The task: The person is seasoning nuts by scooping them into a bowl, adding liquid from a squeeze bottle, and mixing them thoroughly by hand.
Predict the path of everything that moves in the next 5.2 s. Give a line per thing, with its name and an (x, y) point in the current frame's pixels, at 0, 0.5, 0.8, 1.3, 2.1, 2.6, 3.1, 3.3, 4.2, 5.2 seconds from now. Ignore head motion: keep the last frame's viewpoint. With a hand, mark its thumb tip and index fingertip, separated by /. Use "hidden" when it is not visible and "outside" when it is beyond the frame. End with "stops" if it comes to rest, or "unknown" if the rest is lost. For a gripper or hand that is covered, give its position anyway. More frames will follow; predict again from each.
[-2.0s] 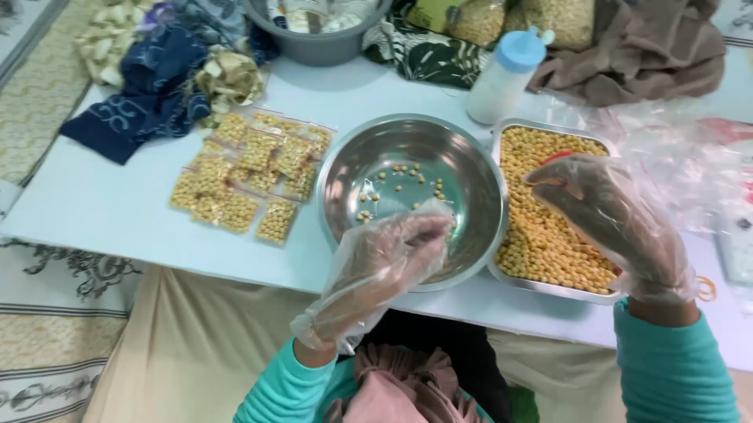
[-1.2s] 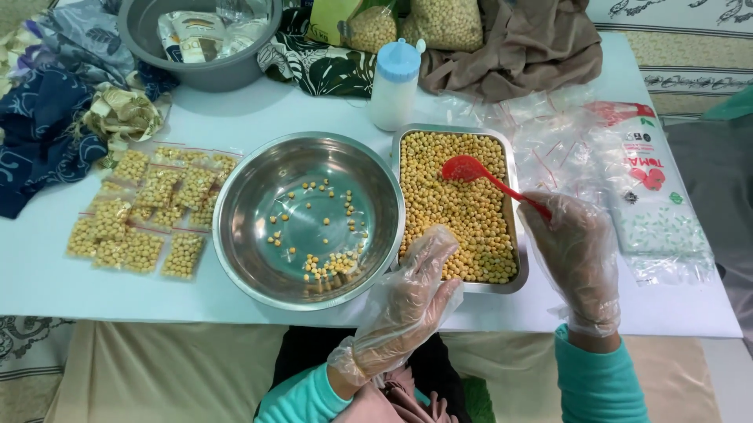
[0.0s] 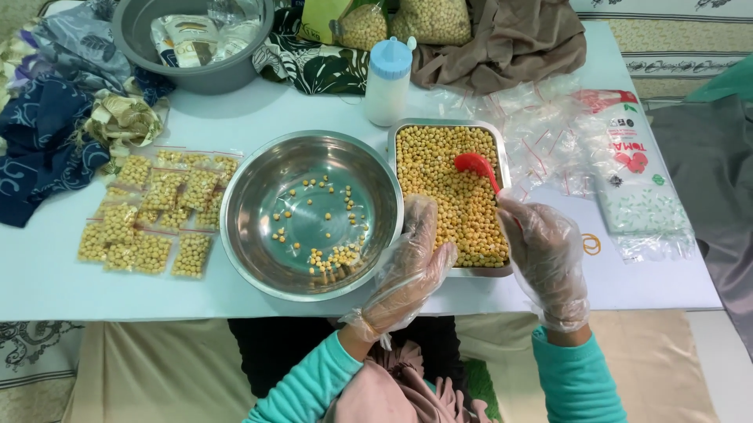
red plastic ladle spoon: (488, 175) (489, 220) (493, 214) (489, 196) (405, 196) (488, 141) (493, 192) (498, 197) (509, 196) (395, 186)
left hand: (457, 239)/(439, 194) (482, 224)/(458, 187) (485, 219)/(467, 182) (392, 214)/(383, 170) (344, 262)/(317, 206) (342, 235)/(313, 195) (461, 248)/(454, 204) (474, 228)/(465, 187) (476, 209)/(468, 174) (312, 215)/(302, 175)
right hand: (501, 209)/(499, 201) (522, 211)/(506, 219) (531, 205)/(521, 209) (546, 178)/(531, 196) (431, 251)/(432, 227) (499, 173)/(500, 167) (501, 239)/(500, 225) (512, 226)/(507, 224) (560, 181)/(545, 198) (423, 253)/(416, 229)

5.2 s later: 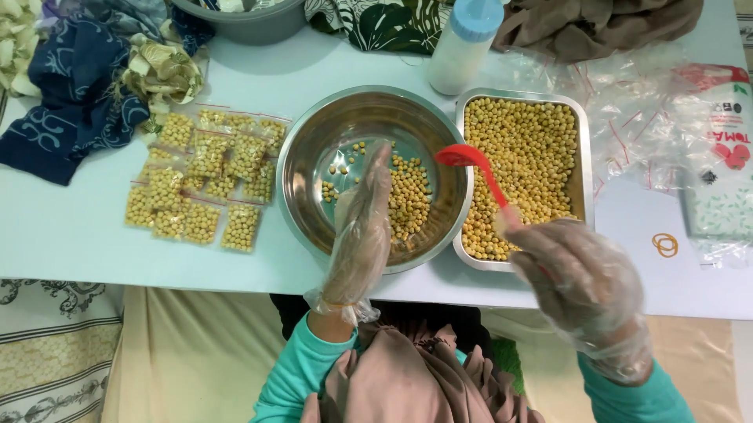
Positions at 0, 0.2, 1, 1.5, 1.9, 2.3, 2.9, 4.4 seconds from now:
red plastic ladle spoon: (489, 179) (586, 209) (584, 225) (581, 212) (589, 190) (442, 184) (622, 256) (600, 154)
left hand: (377, 198)/(384, 159) (476, 218)/(478, 168) (520, 220)/(538, 203) (539, 190)/(531, 159) (527, 171)/(513, 127) (386, 165)/(397, 132) (476, 206)/(480, 176) (502, 234)/(552, 218)
right hand: (510, 255)/(511, 231) (609, 248)/(607, 234) (641, 201)/(612, 217) (645, 197)/(621, 204) (666, 168)/(636, 180) (487, 199)/(472, 200) (737, 251)/(702, 270) (583, 178)/(588, 179)

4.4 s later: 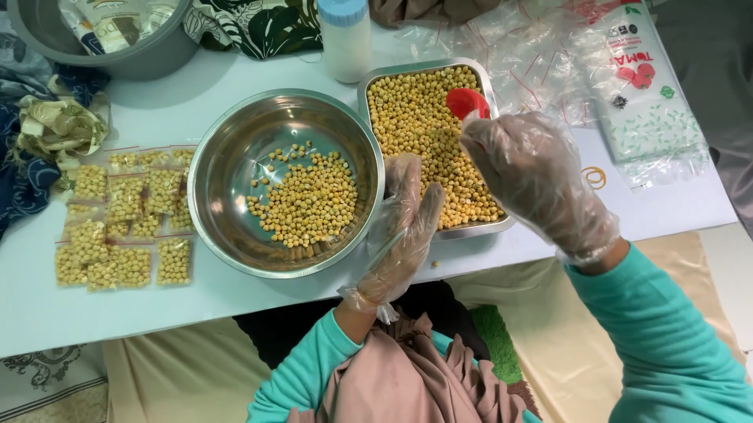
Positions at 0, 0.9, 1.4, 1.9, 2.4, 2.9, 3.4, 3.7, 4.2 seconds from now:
red plastic ladle spoon: (474, 110) (488, 154) (474, 132) (319, 164) (449, 145) (471, 177) (479, 170) (483, 159) (461, 127)
left hand: (410, 210)/(440, 184) (422, 172)/(417, 133) (399, 142)/(398, 110) (296, 188)/(286, 146) (379, 191)/(388, 139) (417, 192)/(432, 170) (426, 176)/(424, 135) (415, 177)/(425, 145) (393, 131)/(395, 103)
right hand: (466, 138)/(472, 137) (530, 121)/(515, 140) (530, 90)/(510, 121) (347, 175)/(345, 169) (463, 170)/(473, 170) (480, 149)/(495, 183) (518, 139)/(502, 152) (536, 122)/(514, 149) (513, 77)/(490, 113)

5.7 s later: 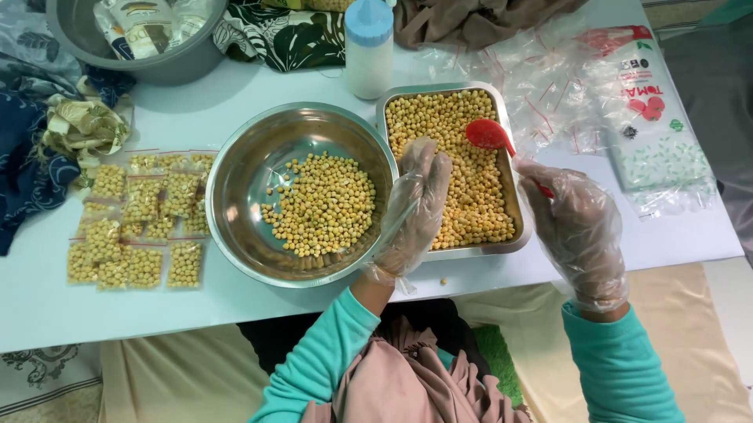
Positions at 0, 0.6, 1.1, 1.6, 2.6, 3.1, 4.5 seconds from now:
red plastic ladle spoon: (507, 147) (492, 186) (505, 167) (446, 153) (488, 158) (489, 198) (500, 163)
left hand: (436, 176)/(438, 146) (434, 170)/(433, 139) (406, 153)/(436, 136) (350, 142)/(375, 119) (402, 200)/(390, 141) (449, 192)/(429, 159) (393, 150)/(429, 134)
right hand: (525, 183)/(523, 172) (531, 181)/(512, 181) (573, 151)/(553, 162) (513, 134)/(483, 146) (524, 189)/(522, 180) (509, 200)/(508, 203) (569, 136)/(545, 157)

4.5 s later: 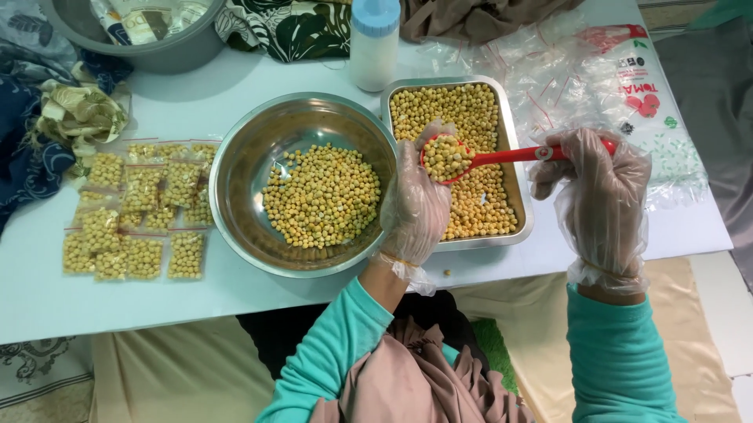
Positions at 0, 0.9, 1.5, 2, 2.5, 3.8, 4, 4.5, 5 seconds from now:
red plastic ladle spoon: (506, 156) (411, 169) (463, 244) (500, 240) (518, 158) (503, 184) (515, 172) (394, 159) (383, 148)
left hand: (398, 143)/(434, 128) (262, 170)/(285, 138) (370, 179)/(400, 153) (394, 181)/(415, 154) (423, 191)/(423, 153) (413, 170)/(423, 145) (403, 154)/(441, 138) (282, 154)/(319, 127) (235, 169)/(261, 134)
right hand: (575, 130)/(550, 151) (449, 231)/(438, 209) (492, 296)/(481, 266) (518, 296)/(511, 269) (538, 193)/(537, 189) (564, 167)/(549, 182) (583, 153)/(560, 168) (447, 145)/(426, 155) (421, 202)/(415, 186)

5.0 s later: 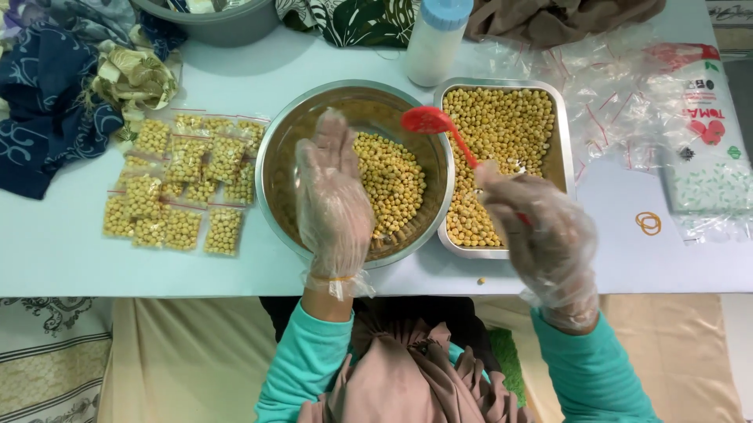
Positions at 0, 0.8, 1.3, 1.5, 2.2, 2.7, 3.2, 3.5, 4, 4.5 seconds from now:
red plastic ladle spoon: (459, 143) (567, 152) (553, 155) (590, 143) (543, 205) (556, 193) (510, 151) (401, 161) (567, 168) (554, 208)
left hand: (301, 148)/(327, 114) (471, 190)/(476, 165) (480, 183)/(489, 160) (476, 181)/(487, 162) (488, 180)/(482, 149) (497, 171)/(497, 138) (392, 140)/(422, 110) (290, 156)/(319, 124) (437, 196)/(461, 163) (500, 184)/(495, 205)
right hand: (493, 203)/(486, 186) (586, 193)/(579, 177) (562, 192)/(563, 180) (601, 194)/(597, 182) (604, 194)/(569, 205) (628, 183)/(600, 186) (583, 127)/(549, 137) (435, 208)/(427, 188) (584, 182)/(593, 195) (599, 176)/(589, 220)

